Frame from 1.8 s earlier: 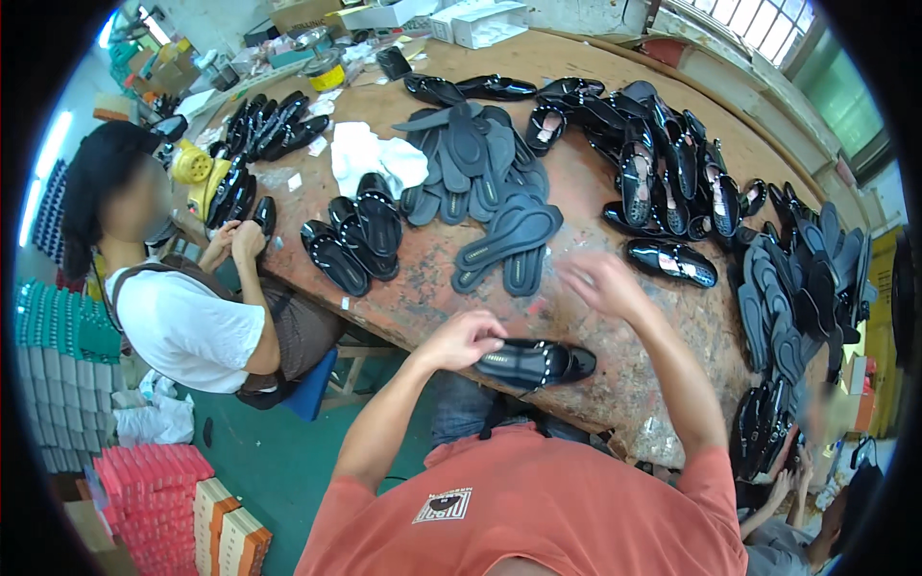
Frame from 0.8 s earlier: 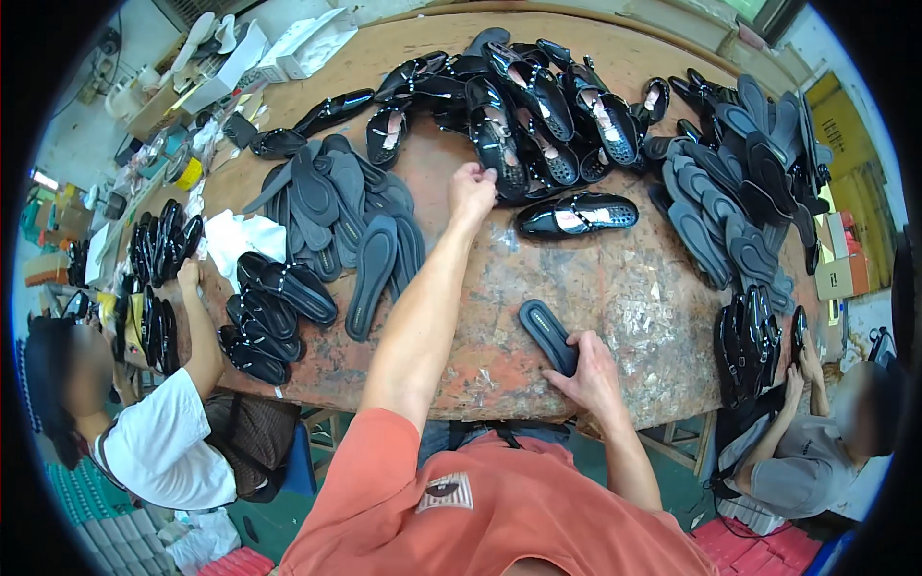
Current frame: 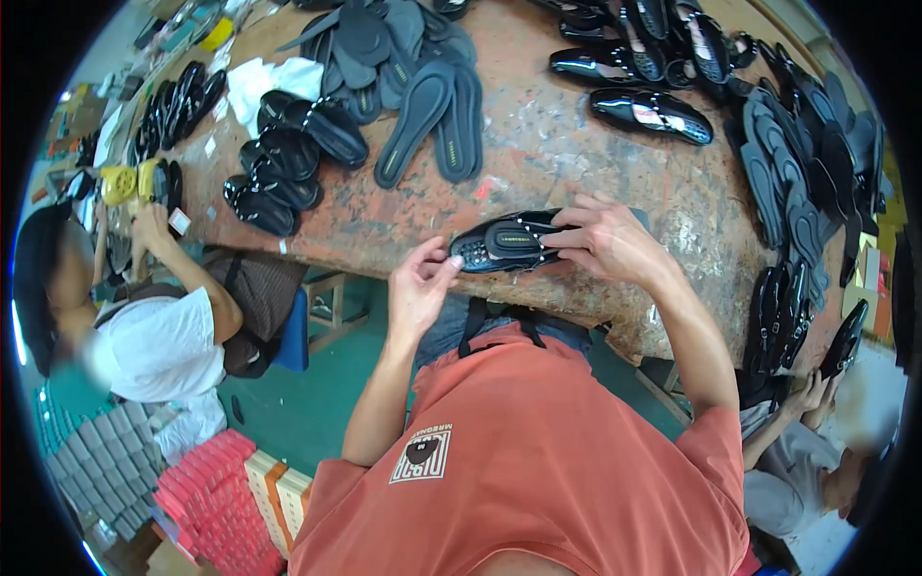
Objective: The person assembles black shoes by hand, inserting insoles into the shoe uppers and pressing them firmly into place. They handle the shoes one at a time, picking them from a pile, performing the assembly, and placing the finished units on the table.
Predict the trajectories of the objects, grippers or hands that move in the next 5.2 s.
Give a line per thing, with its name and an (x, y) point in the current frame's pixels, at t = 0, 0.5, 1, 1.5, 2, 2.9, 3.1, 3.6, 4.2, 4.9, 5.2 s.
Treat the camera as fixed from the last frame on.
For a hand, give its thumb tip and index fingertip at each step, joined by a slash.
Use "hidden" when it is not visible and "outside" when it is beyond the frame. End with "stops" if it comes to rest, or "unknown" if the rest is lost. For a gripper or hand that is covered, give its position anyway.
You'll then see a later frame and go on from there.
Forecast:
black patent shoe with studded strap: (516, 242) (507, 245) (509, 244) (509, 244) (511, 249) (539, 240) (541, 237) (541, 245) (522, 226) (443, 247) (253, 174)
dark gray insole: (545, 238) (510, 248) (509, 246) (509, 247) (510, 252) (538, 239) (540, 232) (537, 244) (508, 220) (423, 250) (254, 177)
dark gray insole: (412, 124) (412, 124) (412, 124) (412, 124) (412, 124) (412, 124) (412, 124) (412, 124) (412, 124) (410, 138) (440, 157)
left hand: (454, 259)/(441, 238) (466, 276)/(454, 245) (473, 273)/(455, 248) (473, 274)/(457, 248) (468, 254)/(453, 248) (489, 295)/(523, 268) (486, 297)/(527, 263) (530, 294)/(565, 252) (498, 251)/(489, 181) (375, 241)/(378, 232) (274, 180)/(266, 188)
right hand: (569, 259)/(553, 243) (533, 260)/(519, 250) (537, 259)/(525, 249) (540, 259)/(523, 248) (535, 266)/(523, 253) (547, 262)/(547, 245) (546, 258)/(548, 242) (562, 274)/(570, 196) (564, 282)/(567, 254) (422, 135)/(409, 123) (463, 156)/(438, 151)

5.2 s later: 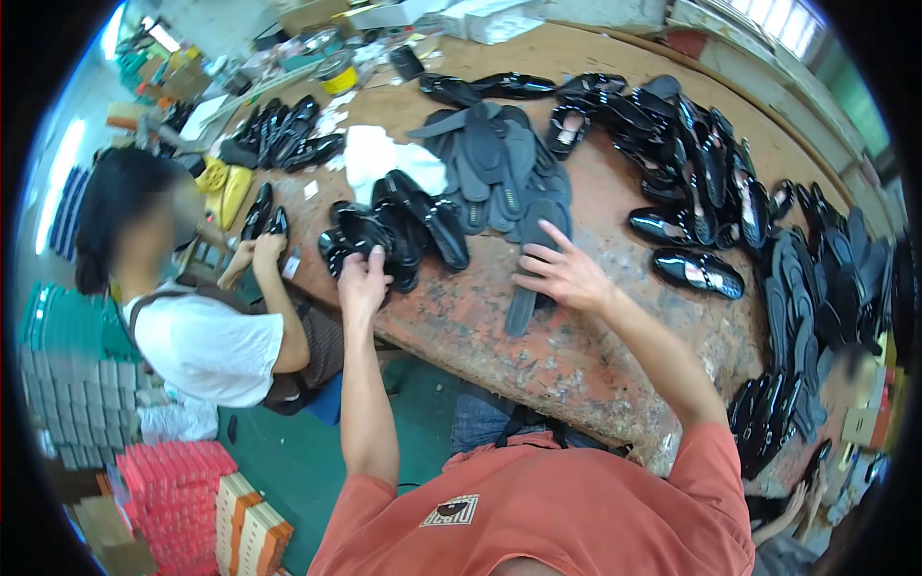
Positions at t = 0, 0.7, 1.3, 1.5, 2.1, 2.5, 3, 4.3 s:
black patent shoe with studded strap: (568, 128) (583, 171) (577, 369) (572, 369) (574, 369) (590, 370) (589, 367) (632, 360)
dark gray insole: (532, 282) (658, 364) (592, 375) (571, 374) (572, 372) (587, 369) (591, 362) (627, 363)
left hand: (381, 249)/(368, 252) (544, 178)/(537, 181) (518, 359)/(517, 348) (521, 374)/(519, 358) (534, 362)/(527, 348) (542, 405)/(578, 383) (550, 402)/(578, 386) (631, 381)/(655, 330)
right hand: (549, 286)/(530, 276) (639, 393)/(663, 379) (613, 390)/(603, 377) (590, 387)/(582, 378) (586, 390)/(581, 376) (606, 393)/(610, 381) (597, 378)/(599, 366) (625, 399)/(636, 385)

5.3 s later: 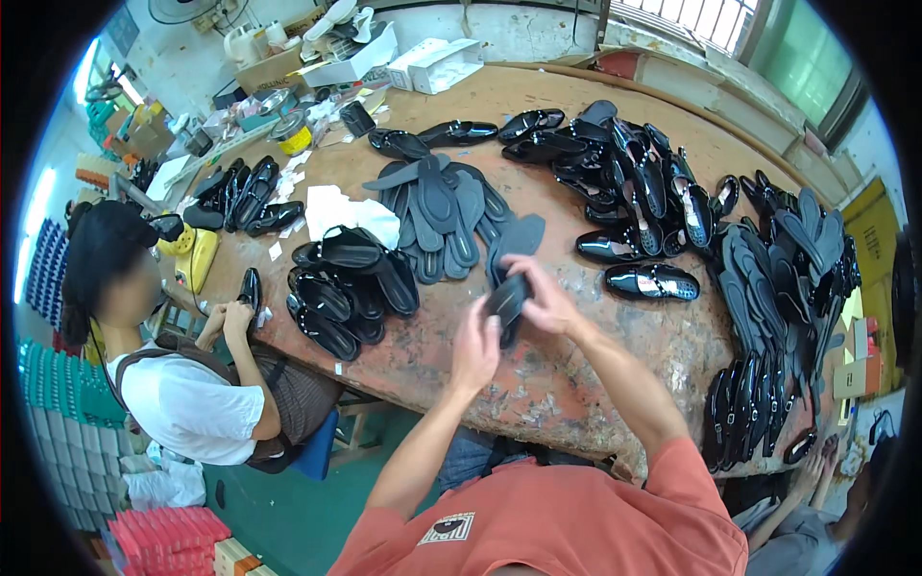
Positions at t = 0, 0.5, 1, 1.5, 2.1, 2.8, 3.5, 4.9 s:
black patent shoe with studded strap: (651, 282) (651, 282) (651, 282) (615, 327) (557, 398) (543, 396) (551, 400) (564, 393)
dark gray insole: (507, 298) (651, 341) (723, 375) (653, 385) (590, 394) (543, 400) (563, 400) (561, 394)
dark gray insole: (516, 249) (600, 339) (571, 289) (540, 243) stops
left hand: (496, 321)/(484, 295) (598, 347)/(610, 306) (584, 298)/(599, 276) (615, 338)/(617, 326) (519, 373)/(519, 361) (496, 411)/(489, 396) (517, 450)/(554, 415) (526, 440)/(557, 400)
right hand: (518, 303)/(510, 274) (643, 338)/(635, 315) (711, 365)/(720, 349) (641, 412)/(667, 391) (610, 412)/(605, 400) (558, 412)/(544, 402) (604, 400)/(609, 384) (582, 419)/(588, 354)

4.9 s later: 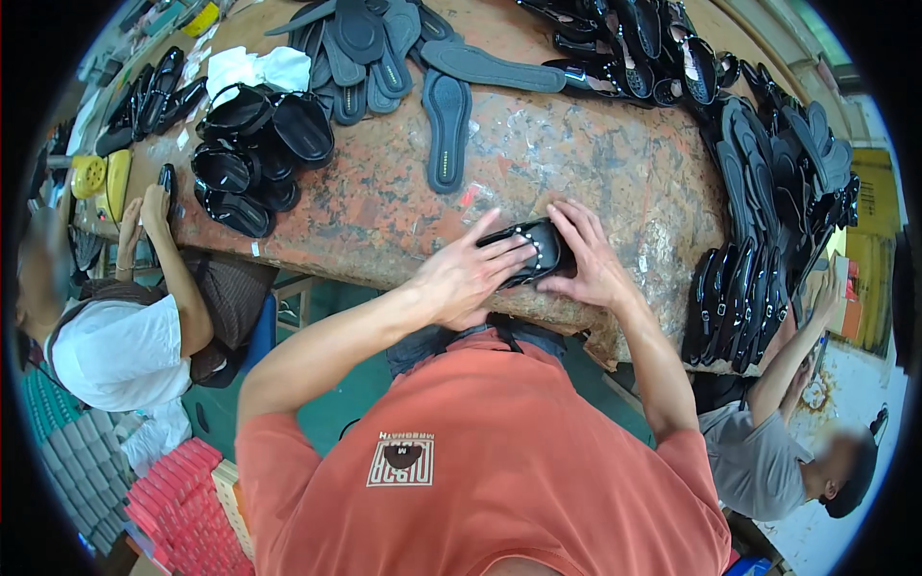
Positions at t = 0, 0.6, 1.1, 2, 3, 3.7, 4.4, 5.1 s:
black patent shoe with studded strap: (527, 252) (518, 254) (582, 258) (225, 115) stops
black patent shoe with studded strap: (634, 69) (634, 69) (634, 69) (634, 69) (589, 208) (533, 258) (511, 258) (508, 262)
black patent shoe with studded strap: (591, 79) (591, 79) (591, 79) (571, 80) (490, 112) stops
dark gray insole: (524, 253) (512, 257) (395, 192) (228, 118) stops
dark gray insole: (493, 68) (493, 68) (493, 68) (637, 268) (673, 263) (614, 252) (516, 256) (510, 262)
left hand: (482, 309)/(518, 259) (487, 286)/(507, 235) (573, 260)/(592, 212) (598, 107)/(620, 88) (531, 250)/(528, 230) (470, 288)/(477, 242) (457, 273)/(439, 254) (454, 256)/(443, 251)
right hand: (549, 283)/(557, 204) (545, 282)/(555, 206) (581, 310)/(583, 279) (635, 268)/(640, 249) (690, 260)/(670, 256) (623, 288)/(633, 271) (542, 275)/(531, 259) (525, 279)/(513, 264)

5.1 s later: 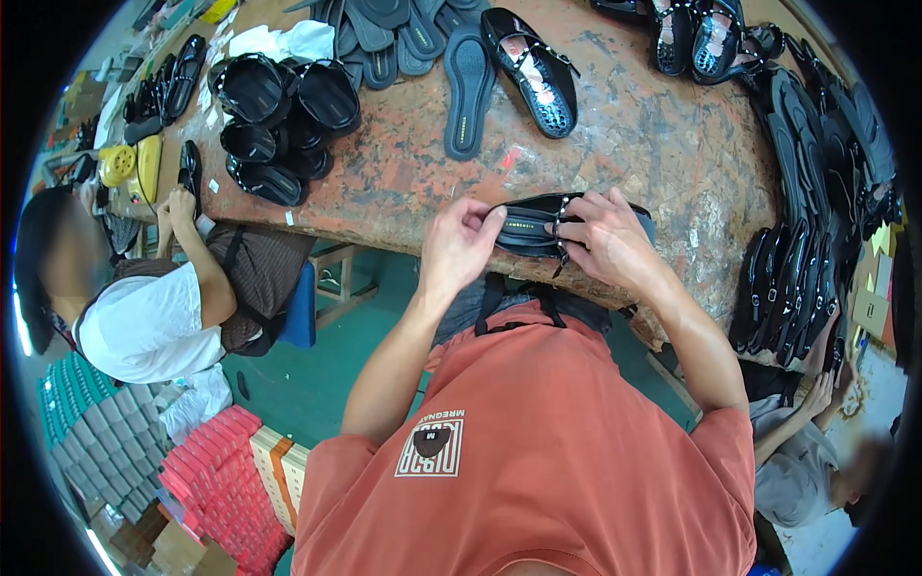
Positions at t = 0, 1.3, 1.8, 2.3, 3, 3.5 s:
black patent shoe with studded strap: (552, 228) (560, 226) (574, 225) (559, 232) (579, 227) (650, 210)
dark gray insole: (555, 229) (581, 223) (570, 223) (559, 232) (576, 227) hidden
left hand: (497, 221)/(485, 216) (522, 266)/(578, 243) (520, 274)/(561, 234) (511, 275)/(566, 239) (574, 280)/(600, 230) (658, 243)/(668, 171)
right hand: (571, 248)/(559, 231) (614, 233)/(608, 233) (583, 249)/(587, 244) (593, 257)/(600, 234) (603, 256)/(610, 178) (628, 258)/(620, 225)

